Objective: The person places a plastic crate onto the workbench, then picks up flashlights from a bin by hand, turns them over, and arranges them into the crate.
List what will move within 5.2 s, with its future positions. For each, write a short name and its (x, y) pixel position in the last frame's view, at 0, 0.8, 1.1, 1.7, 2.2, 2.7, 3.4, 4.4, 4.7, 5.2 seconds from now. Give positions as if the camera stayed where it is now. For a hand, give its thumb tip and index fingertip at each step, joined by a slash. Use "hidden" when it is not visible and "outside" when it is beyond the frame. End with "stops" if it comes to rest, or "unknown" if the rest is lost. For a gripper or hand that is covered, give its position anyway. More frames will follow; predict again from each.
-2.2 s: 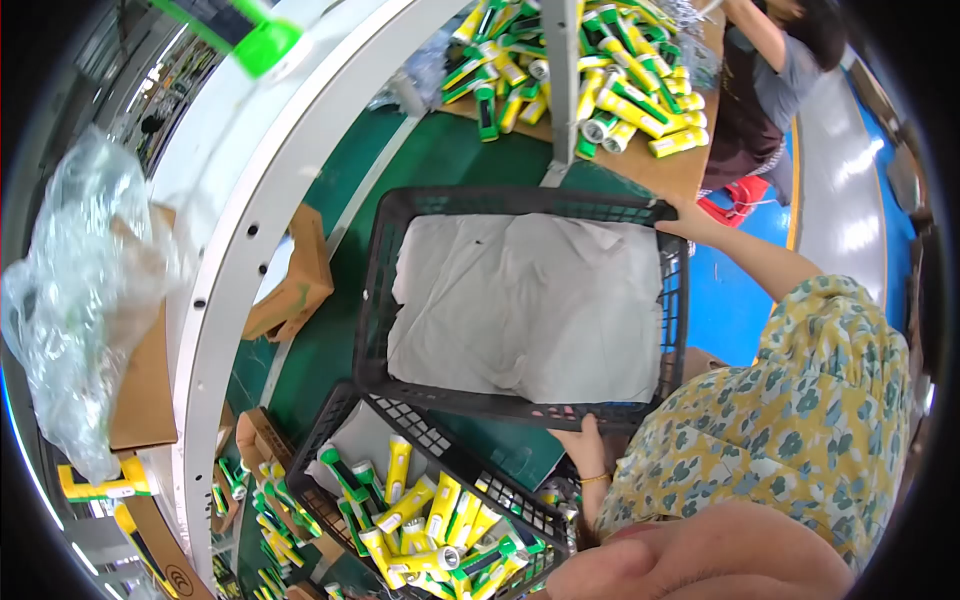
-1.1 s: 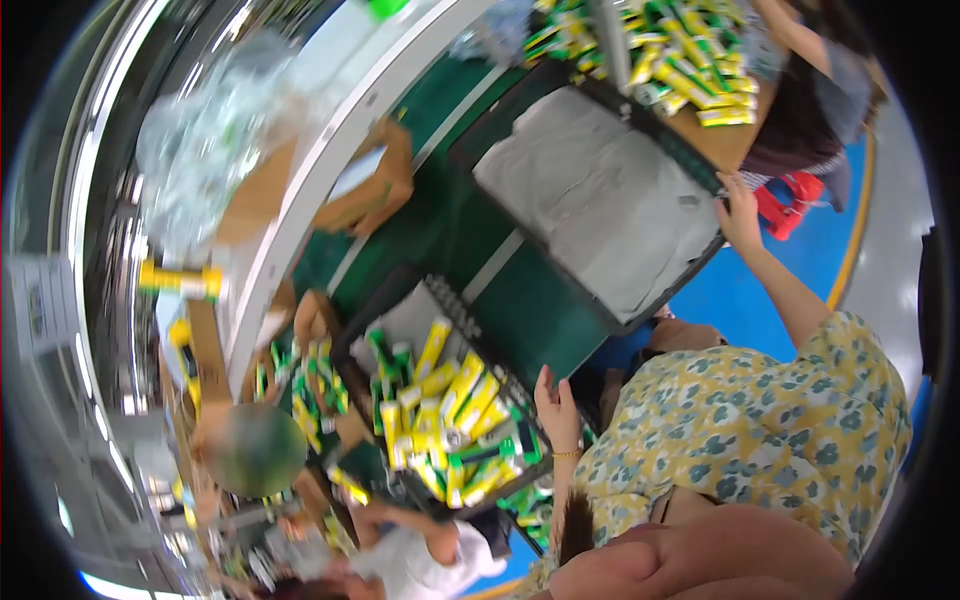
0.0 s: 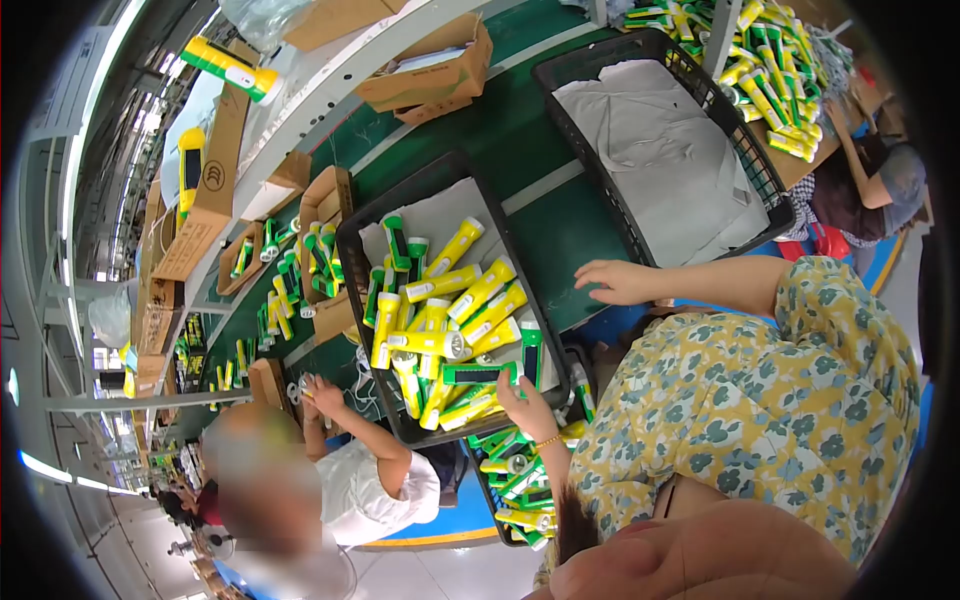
open cardboard box: (429, 72) (446, 96) (450, 99) (441, 87) (430, 73) stops
yellow and green flashlight: (482, 291) (482, 291) (482, 291) (482, 291) (482, 291) (476, 304) (522, 164) (580, 281) (581, 266) (586, 208)
yellow and green flashlight: (426, 343) (426, 343) (426, 343) (426, 343) (426, 343) (426, 343) (454, 356) (519, 332) (533, 316) (540, 253)
left hand: (523, 378)/(508, 372) (540, 365)/(528, 357) (537, 362)/(523, 354) (539, 370)/(526, 364) (539, 373)/(525, 365) (501, 374)/(487, 362) (431, 347)/(435, 337) (492, 328)/(510, 306) (506, 306)/(532, 296) (521, 230)/(541, 233)
right hand: (595, 298)/(578, 287) (458, 72)/(453, 48) (464, 63)/(460, 48) (467, 60)/(463, 48) (491, 111)/(475, 94) (510, 292)/(490, 278) (556, 183)/(548, 169) (563, 243)/(541, 269) (558, 243)/(552, 262) (573, 180)/(568, 194)

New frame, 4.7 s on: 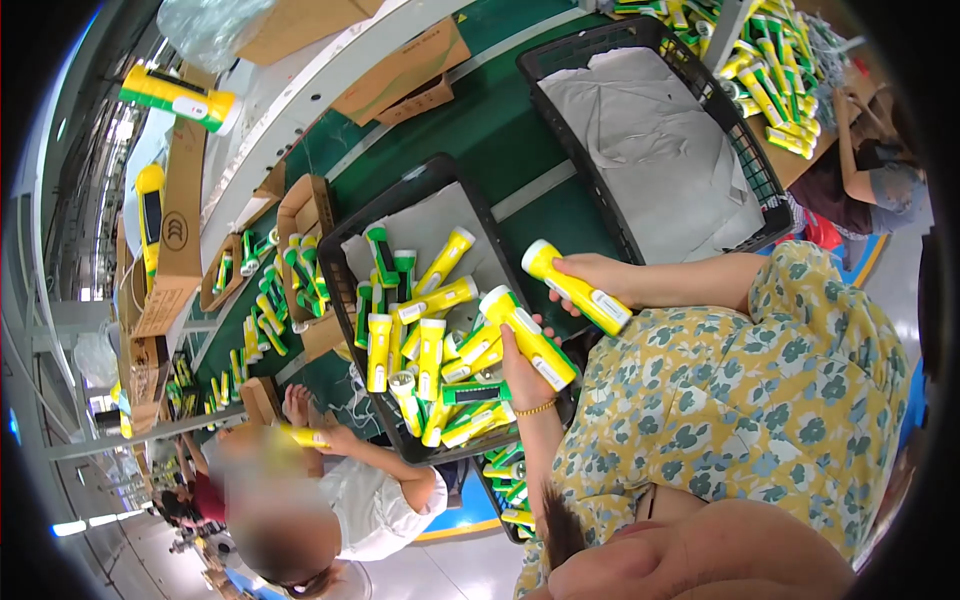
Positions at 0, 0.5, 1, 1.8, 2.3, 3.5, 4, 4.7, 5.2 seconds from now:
yellow and green flashlight: (576, 288) (580, 226) (584, 224) (577, 252) (574, 255) (572, 270) (574, 274) (558, 286) (565, 286)
yellow and green flashlight: (528, 337) (531, 272) (469, 467) (533, 309) (537, 298) (534, 308) (533, 313) (522, 325) (512, 314)
left hand: (500, 329)/(526, 317) (512, 250)/(533, 250) (468, 456)/(425, 409) (507, 288)/(532, 283) (516, 277)/(540, 274) (509, 293)/(540, 282) (506, 301)/(530, 283) (490, 313)/(520, 286) (490, 319)/(511, 289)
right hand: (552, 264)/(546, 282) (566, 196)/(560, 208) (583, 257)/(569, 198) (558, 222)/(553, 238) (556, 226)/(554, 241) (554, 248)/(550, 258) (556, 253)/(550, 262) (553, 267)/(542, 271) (568, 259)/(553, 267)

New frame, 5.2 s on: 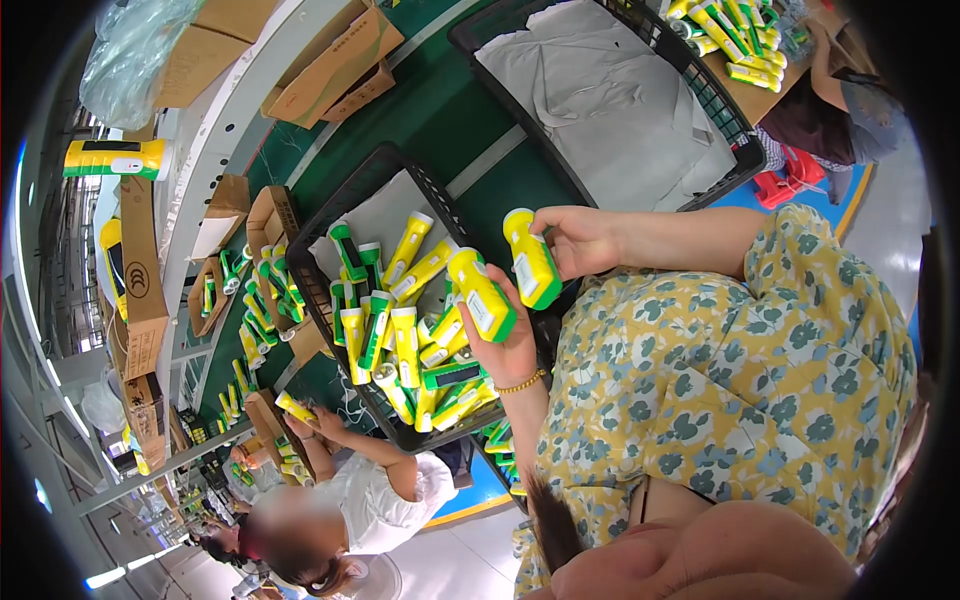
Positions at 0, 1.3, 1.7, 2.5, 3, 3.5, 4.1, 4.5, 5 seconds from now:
yellow and green flashlight: (482, 295) (477, 302) (484, 304) (486, 306) (492, 305) (496, 308) (494, 297) stops
left hand: (455, 307)/(474, 271) (461, 313)/(475, 290) (481, 313)/(473, 289) (482, 316)/(473, 290) (480, 316)/(478, 286) (488, 317)/(480, 287) (491, 305)/(478, 280) (497, 301)/(479, 278) (499, 300)/(480, 277)
right hand: (530, 230)/(516, 241) (520, 196)/(505, 255) (523, 197)/(501, 248) (529, 210)/(490, 248) (528, 270)/(492, 250) (527, 260)/(510, 259) (520, 236)/(503, 235) stops

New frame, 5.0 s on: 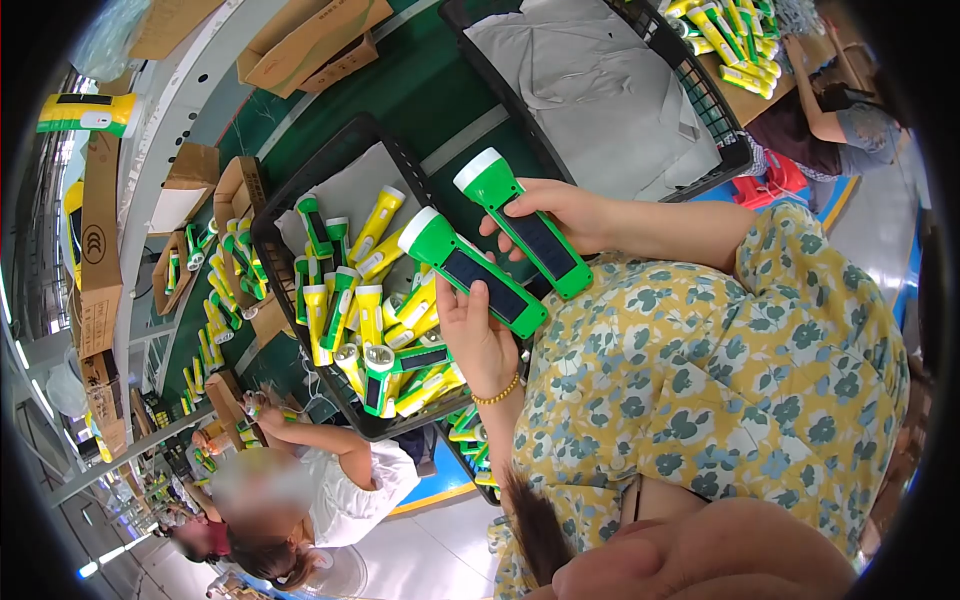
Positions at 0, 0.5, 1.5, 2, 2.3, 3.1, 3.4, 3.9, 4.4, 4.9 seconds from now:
yellow and green flashlight: (523, 223) (527, 223) (605, 136) (633, 198) stops
yellow and green flashlight: (473, 273) (475, 270) (367, 351) (375, 336) (480, 262) (593, 162) (603, 158) (618, 180) stops
yellow and green flashlight: (377, 379) (377, 379) (377, 379) (377, 379) (377, 379) (377, 379) (379, 372) (483, 291) (495, 253) (519, 247)
yellow and green flashlight: (423, 358) (423, 358) (423, 358) (423, 358) (423, 358) (423, 358) (423, 358) (423, 358) (428, 359) (467, 308)
left hand: (477, 280)/(457, 255) (479, 280)/(461, 253) (343, 340)/(339, 328) (365, 329)/(354, 317) (483, 263)/(471, 243) (425, 367)/(411, 361) (386, 381)/(359, 379) (494, 304)/(449, 291) (440, 363)/(438, 343) (438, 311)/(453, 284)
right hand: (508, 207)/(486, 203) (511, 203)/(491, 204) (577, 135)/(583, 107) (565, 143)/(566, 115) (511, 293)/(476, 249) (582, 188)/(580, 138) (621, 177)/(577, 147) (500, 298)/(456, 261) (473, 214)/(458, 240) (503, 215)/(489, 242)

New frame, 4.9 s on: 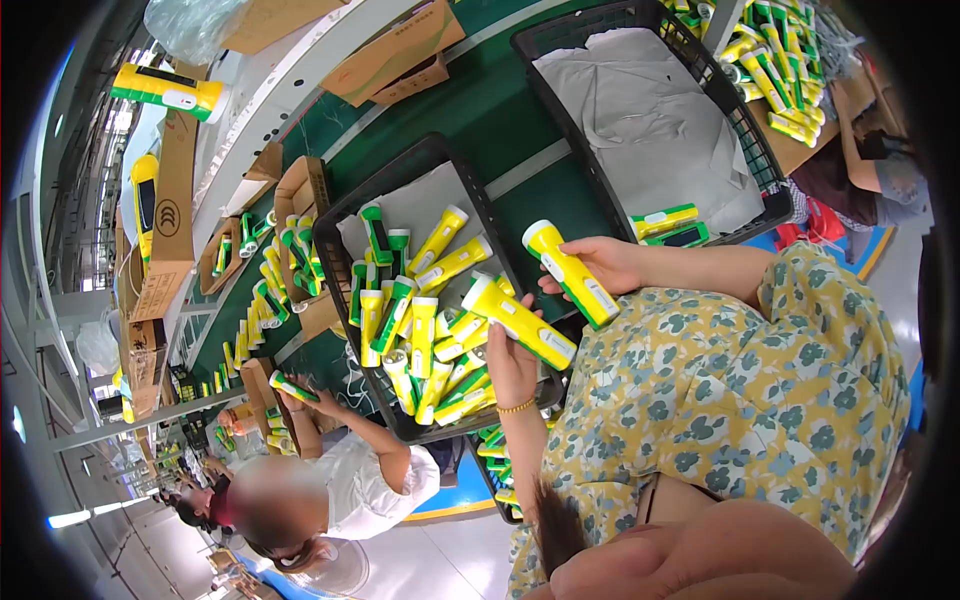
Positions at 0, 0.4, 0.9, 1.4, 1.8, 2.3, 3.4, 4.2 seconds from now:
yellow and green flashlight: (570, 273) (596, 246) (601, 236) (603, 238) (595, 242) (592, 243) (600, 259) (597, 244)
yellow and green flashlight: (519, 322) (530, 296) (536, 289) stops
left hand: (492, 322)/(508, 300) (533, 283)/(526, 274) (519, 271)/(543, 266) (517, 271)/(539, 265) (515, 272)/(542, 268) (504, 283)/(535, 265) (507, 294)/(536, 276) (534, 298)/(523, 267)
right hand: (560, 242)/(544, 265) (566, 233)/(558, 247) (562, 226)/(560, 238) (564, 223)/(560, 238) (560, 234)/(559, 245) (568, 241)/(554, 246) (584, 254)/(565, 261) (579, 221)/(558, 251)

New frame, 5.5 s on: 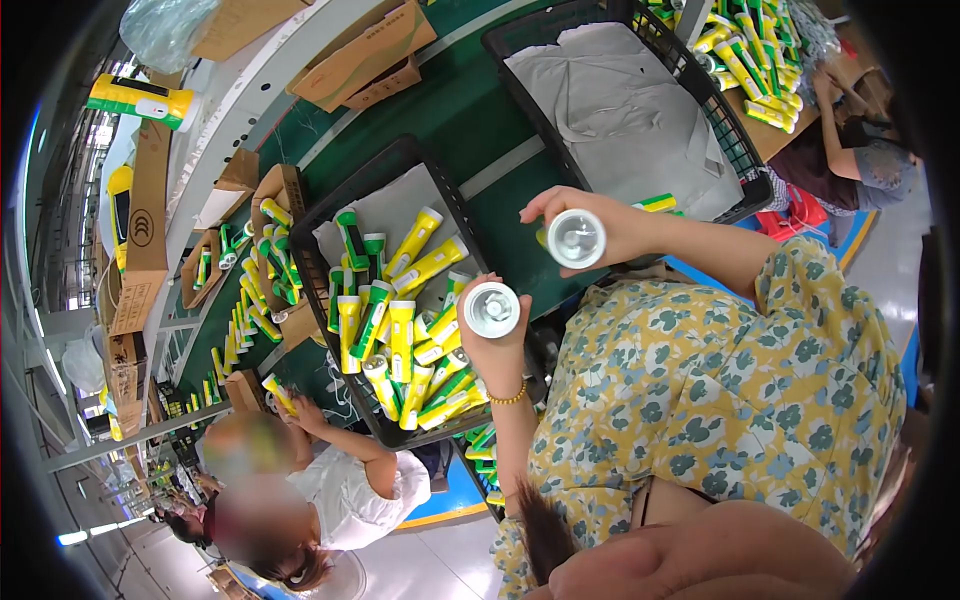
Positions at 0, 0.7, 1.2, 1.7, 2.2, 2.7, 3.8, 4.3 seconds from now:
yellow and green flashlight: (571, 238) (535, 297) (726, 103) (512, 282) (642, 177) (642, 196) stops
yellow and green flashlight: (490, 310) (475, 286) (304, 538) (447, 273) (627, 159) (625, 169) stops
yellow and green flashlight: (402, 340) (402, 340) (402, 340) (402, 340) (402, 340) (399, 331) (509, 270) (519, 272)
yellow and green flashlight: (446, 318) (446, 318) (446, 318) (446, 318) (446, 318) (446, 318) (479, 357) (481, 357)
left hand: (527, 298)/(485, 280) (520, 272)/(488, 245) outside/(217, 576) (456, 292)/(472, 233) (457, 331)/(435, 317) (452, 339)/(425, 329) (469, 368)/(422, 340) (466, 377)/(452, 329)
right hand: (566, 271)/(534, 213) (578, 315)/(531, 289) (809, 110)/(722, 14) (570, 312)/(517, 284) (643, 196)/(632, 170) (585, 197)/(576, 188) (495, 238)/(482, 265) (505, 234)/(490, 266)

